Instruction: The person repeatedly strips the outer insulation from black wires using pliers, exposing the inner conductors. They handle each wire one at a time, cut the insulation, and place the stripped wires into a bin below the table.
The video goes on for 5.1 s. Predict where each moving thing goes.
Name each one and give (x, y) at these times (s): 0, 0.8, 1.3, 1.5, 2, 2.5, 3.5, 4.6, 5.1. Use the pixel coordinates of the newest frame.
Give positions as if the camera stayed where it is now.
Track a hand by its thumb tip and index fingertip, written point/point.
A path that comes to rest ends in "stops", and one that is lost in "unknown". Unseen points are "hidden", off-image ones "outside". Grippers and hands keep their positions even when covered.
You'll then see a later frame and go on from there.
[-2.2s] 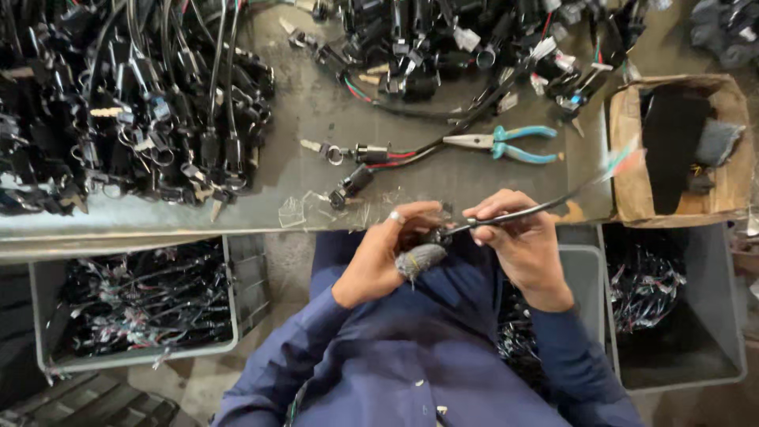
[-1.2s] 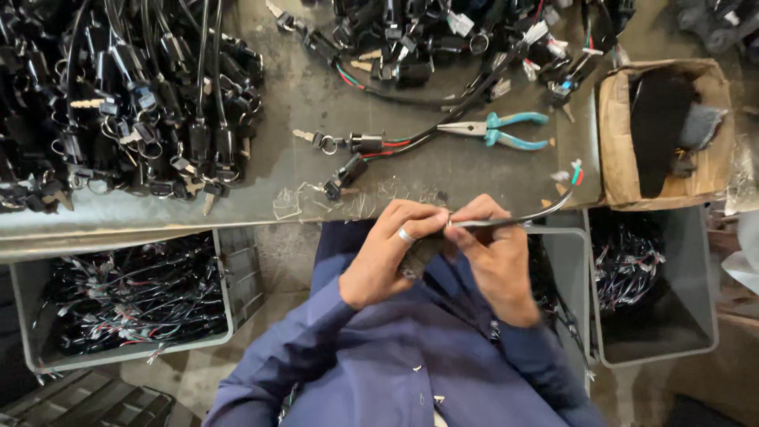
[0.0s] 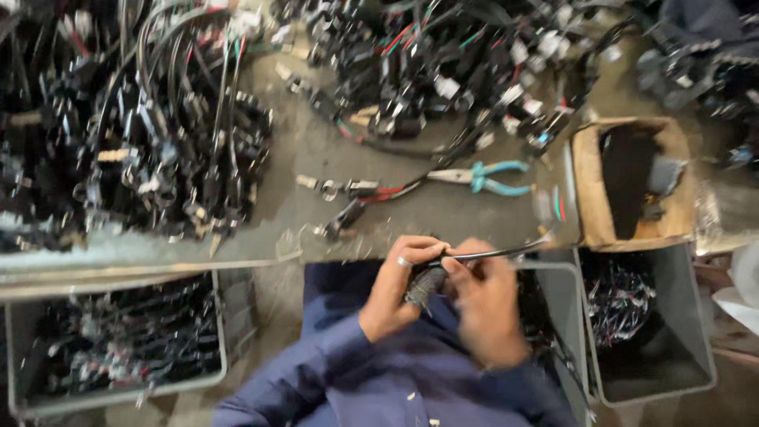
teal-handled long-nose pliers: (478, 177) (478, 177) (478, 177) (478, 177) (478, 177) (519, 209) (450, 274) (440, 278) (439, 281)
black ignition switch with cable: (477, 255) (495, 235) (505, 240) (505, 259) (498, 254) (451, 188) (436, 222) (445, 220) (449, 224)
left hand: (440, 275)/(440, 245) (459, 274)/(453, 248) (450, 273)/(451, 247) (471, 285)/(465, 243) (443, 253)/(441, 237) (400, 237)/(398, 231) (412, 281)/(410, 252) (395, 279)/(391, 245) (407, 276)/(404, 254)
right hand: (442, 250)/(441, 251) (454, 284)/(448, 267) (454, 288)/(446, 256) (462, 284)/(458, 266) (445, 283)/(436, 260) (501, 220)/(524, 207) (460, 284)/(446, 255) (442, 286)/(447, 276) (439, 289)/(436, 270)

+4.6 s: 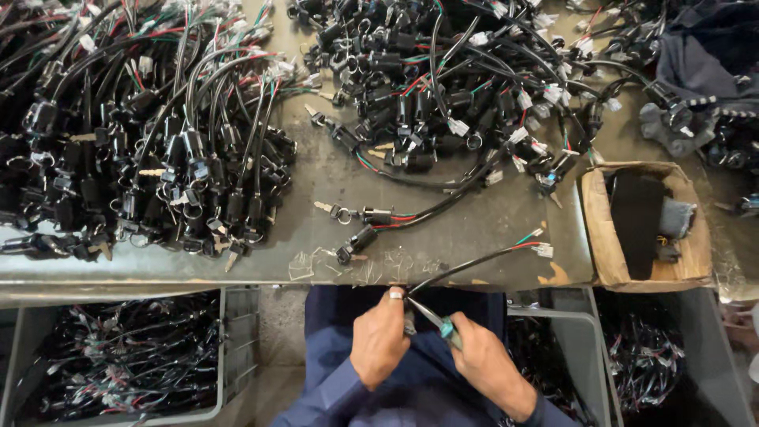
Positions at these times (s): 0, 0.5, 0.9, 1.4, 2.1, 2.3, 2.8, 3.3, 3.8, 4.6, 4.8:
teal-handled long-nose pliers: (447, 329) (445, 332) (459, 335) (452, 323) (462, 263) (467, 204) (472, 210) stops
black ignition switch with cable: (453, 270) (457, 274) (492, 289) (435, 270) hidden hidden hidden hidden hidden hidden hidden
black ignition switch with cable: (407, 217) (407, 217) (407, 217) (407, 217) (403, 208) (408, 174) (504, 283) (493, 329) (491, 313) (499, 309) (498, 310)
left hand: (403, 325)/(401, 291) (415, 322)/(413, 301) (439, 356)/(454, 329) (407, 328)/(402, 292) (367, 222)/(380, 187) (374, 203)/(381, 166) (438, 323)/(445, 307) (454, 354)/(458, 333) (448, 348)/(451, 333) (449, 337)/(450, 333) (448, 329)/(449, 329)
right hand: (449, 338)/(454, 327) (446, 340)/(443, 321) (443, 323)/(427, 313) (441, 337)/(447, 328) (465, 276)/(464, 243) (467, 245)/(471, 228) (619, 210)/(612, 212) (643, 258)/(599, 277) (610, 270)/(548, 236) (597, 270)/(561, 277) (586, 281)/(556, 287)

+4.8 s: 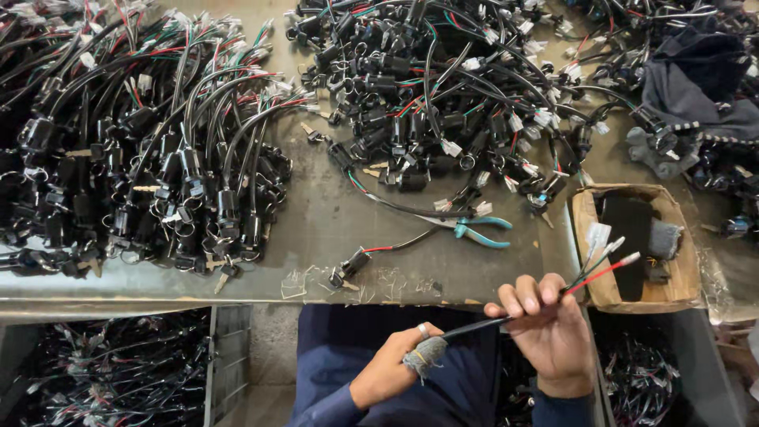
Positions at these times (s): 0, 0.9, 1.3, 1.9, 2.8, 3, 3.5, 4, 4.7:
black ignition switch with cable: (490, 323) (497, 321) (491, 322) (477, 317) (490, 311) (496, 310) (480, 328) (475, 315) (480, 311)
left hand: (441, 344)/(443, 345) (442, 342)/(444, 349) (436, 350)/(439, 343) (477, 344)/(484, 310) (435, 349)/(442, 347) (428, 352)/(436, 318) (420, 346)/(426, 313) (417, 348)/(424, 317) (417, 351)/(432, 309)
right hand: (573, 295)/(546, 301) (593, 333)/(573, 324) (569, 306)/(523, 302) (476, 322)/(449, 321) (571, 272)/(549, 266) (443, 330)/(437, 319) (433, 336)/(434, 327) (432, 331)/(443, 287) (434, 323)/(450, 277)

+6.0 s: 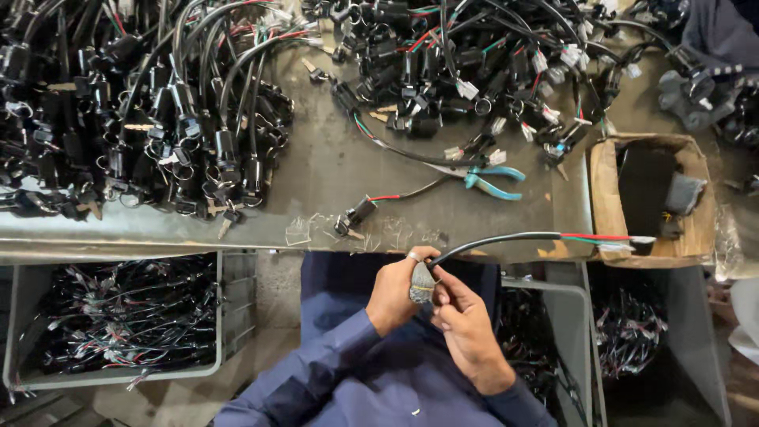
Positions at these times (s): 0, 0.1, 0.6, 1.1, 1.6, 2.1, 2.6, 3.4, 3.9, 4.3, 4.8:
teal-handled long-nose pliers: (472, 177) (472, 177) (472, 177) (490, 183) (447, 301) (458, 296) (461, 296) (453, 294) (454, 296) (450, 298) (459, 314)
black ignition switch with cable: (486, 241) (486, 240) (507, 256) (497, 241) (488, 233) (498, 257) (462, 227) (457, 226) (468, 234) (466, 237) (497, 278)
left hand: (434, 281)/(435, 255) (438, 290)/(440, 259) (465, 293)/(464, 269) (430, 275)/(425, 263) (411, 255)/(424, 256) (432, 302)/(436, 274) (421, 295)/(422, 272) (419, 286)/(413, 270) (413, 279)/(412, 263) (403, 287)/(407, 262) (433, 324)/(457, 304)
right hand: (438, 307)/(436, 268) (436, 310)/(433, 276) (458, 295)/(449, 283) (494, 209)/(525, 185) (450, 331)/(440, 284) (466, 311)/(453, 276) (473, 313)/(459, 281) (459, 303)/(450, 285) (458, 306)/(460, 293) (449, 316)/(452, 287) (447, 319)/(443, 296)

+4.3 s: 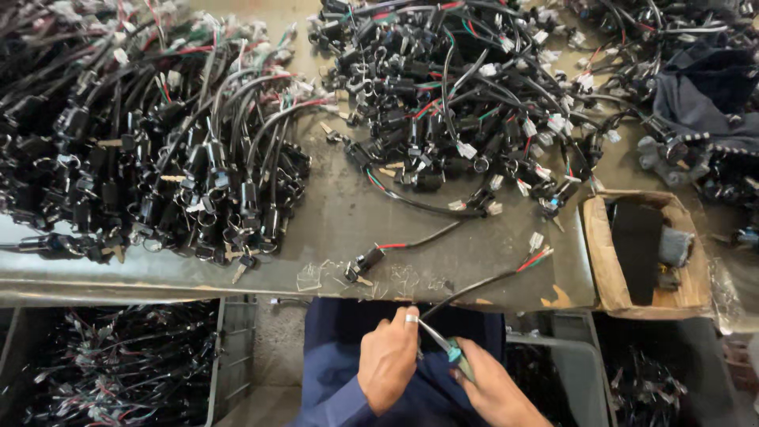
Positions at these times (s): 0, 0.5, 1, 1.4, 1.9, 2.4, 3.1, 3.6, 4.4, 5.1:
teal-handled long-nose pliers: (454, 352) (464, 369) (451, 365) (466, 367) (460, 355) (473, 345) (470, 235) (479, 223) stops
black ignition switch with cable: (466, 289) (497, 326) (457, 296) (503, 324) (455, 298) (343, 254) hidden hidden hidden hidden
black ignition switch with cable: (407, 246) (407, 246) (407, 246) (407, 246) (407, 246) (407, 246) (392, 222) (452, 344) (488, 331) (494, 355)
left hand: (408, 339)/(411, 314) (438, 373)/(460, 354) (415, 363)/(418, 312) (441, 379)/(462, 349) (425, 351)/(426, 313) (322, 288)/(329, 279) (378, 246)/(391, 243) (453, 368)/(454, 347) (445, 354)/(449, 350) (437, 370)/(449, 338)
right hand: (454, 372)/(456, 341) (452, 374)/(447, 351) (446, 380)/(451, 362) (454, 369)/(443, 352) (457, 365)/(454, 337) (457, 339)/(461, 327) (466, 279)/(463, 248) (574, 301)/(547, 309) (474, 345)/(466, 334) (448, 358)/(453, 353)

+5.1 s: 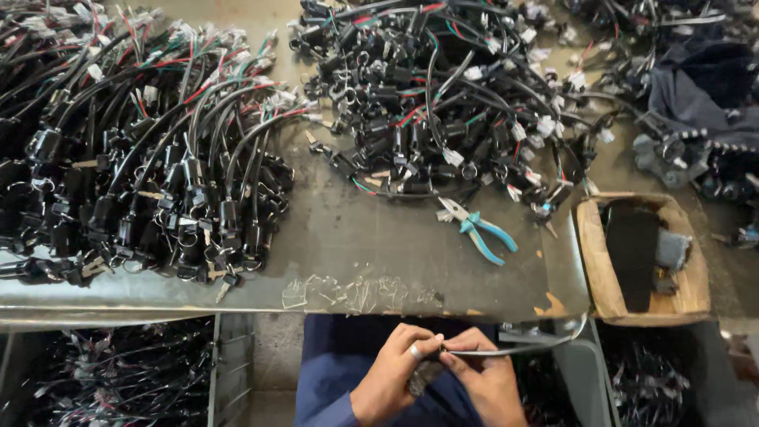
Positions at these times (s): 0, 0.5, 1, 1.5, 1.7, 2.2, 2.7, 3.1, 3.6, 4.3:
teal-handled long-nose pliers: (472, 223) (472, 223) (472, 223) (472, 223) (472, 223) (472, 223) (479, 251) (447, 371) (455, 354) (446, 353)
black ignition switch with cable: (489, 352) (485, 352) (455, 284) (457, 306) (468, 313) (442, 285) (435, 281) (474, 305) (476, 307) (427, 290)
left hand: (433, 371)/(443, 338) (433, 382)/(442, 348) (412, 335)/(411, 320) (419, 354)/(421, 331) (438, 360)/(437, 341) (425, 338)/(416, 326) (406, 324)/(407, 319) (421, 341)/(427, 325) (407, 344)/(416, 328) (413, 347)/(409, 336)
right hand: (444, 356)/(449, 351) (444, 357)/(449, 358) (434, 355)/(424, 329) (422, 379)/(419, 347) (441, 366)/(436, 349) (463, 299)/(476, 281) (474, 278)/(499, 261) (454, 408)/(442, 358) (458, 372)/(450, 340) (462, 367)/(445, 340)

